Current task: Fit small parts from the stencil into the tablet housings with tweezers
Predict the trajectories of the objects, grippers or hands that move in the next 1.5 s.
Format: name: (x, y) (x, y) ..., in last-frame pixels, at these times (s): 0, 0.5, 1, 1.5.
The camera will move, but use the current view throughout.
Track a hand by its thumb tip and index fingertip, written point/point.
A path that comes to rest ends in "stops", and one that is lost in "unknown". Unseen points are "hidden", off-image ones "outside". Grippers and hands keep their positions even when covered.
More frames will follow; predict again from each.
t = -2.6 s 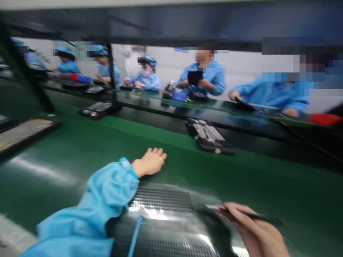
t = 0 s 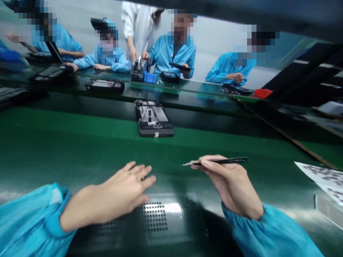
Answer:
black tweezers: (217, 161) (181, 124) (173, 124) (164, 125)
open black tablet housing: (154, 119) (148, 118) (143, 117) (135, 116)
left hand: (145, 196)/(153, 178) (142, 131)/(140, 125) (137, 131)/(137, 126) (125, 129)/(125, 125)
right hand: (200, 160)/(202, 160) (174, 117)/(172, 119) (167, 118)/(165, 119) (158, 119)/(155, 121)

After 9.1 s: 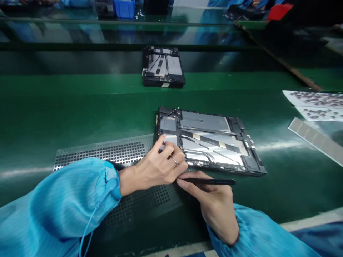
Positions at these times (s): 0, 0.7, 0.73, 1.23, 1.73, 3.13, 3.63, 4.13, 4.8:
black tweezers: (205, 181) hidden hidden hidden hidden hidden hidden (244, 128) (145, 145)
open black tablet housing: (207, 142) hidden hidden hidden hidden hidden (26, 46) outside outside
open black tablet housing: (163, 66) (163, 66) (163, 66) (163, 66) (163, 66) (163, 66) (163, 66) (121, 60) (133, 65)
left hand: (179, 160)/(178, 159) (206, 170)/(200, 152) (209, 171)/(200, 151) (205, 166)/(200, 149) (206, 164)/(196, 153) (47, 42)/(58, 55) (70, 68)/(62, 60) (110, 80)/(108, 79) (105, 125)/(117, 121)

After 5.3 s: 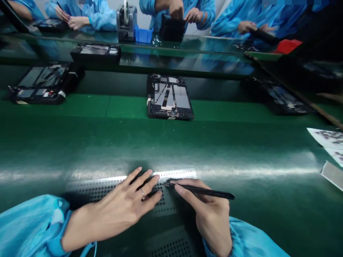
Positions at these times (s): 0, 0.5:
black tweezers: (201, 191) (210, 183)
left hand: (139, 200)/(162, 192) (149, 201)/(174, 194)
right hand: (176, 186)/(174, 186) (191, 180)/(191, 181)

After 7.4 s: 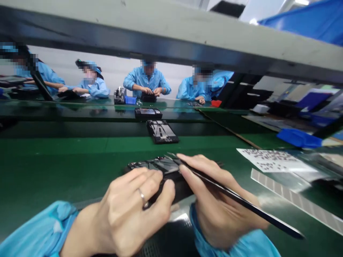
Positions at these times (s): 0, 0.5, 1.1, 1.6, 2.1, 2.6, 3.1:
black tweezers: (233, 194) (263, 161) (261, 238) (203, 243) (201, 239) (261, 231) (257, 224)
open black tablet housing: (169, 171) (210, 169) (196, 195) (194, 197) (192, 197) (204, 195) (202, 195)
left hand: (172, 203)/(175, 187) (155, 163)/(157, 157) (173, 213)/(178, 208) (176, 216)/(179, 210) (178, 215)/(179, 213) (175, 212)/(180, 205) (176, 213)/(182, 207)
right hand: (188, 167)/(187, 160) (249, 151)/(253, 155) (237, 228)/(240, 224) (180, 241)/(179, 237) (181, 239)/(181, 237) (223, 217)/(229, 215) (218, 212)/(220, 210)

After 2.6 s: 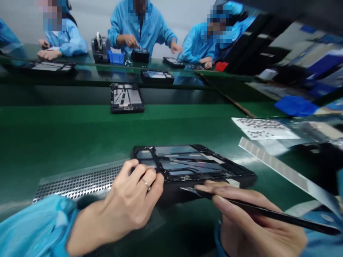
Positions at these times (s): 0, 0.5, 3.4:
black tweezers: (257, 210) (256, 203) hidden
open black tablet housing: (190, 168) (188, 169) (25, 100)
open black tablet housing: (126, 99) (126, 99) (91, 102)
left hand: (153, 184)/(162, 176) (152, 189)/(163, 179) (78, 108)/(75, 105)
right hand: (208, 190)/(218, 190) (204, 184)/(208, 187) unknown

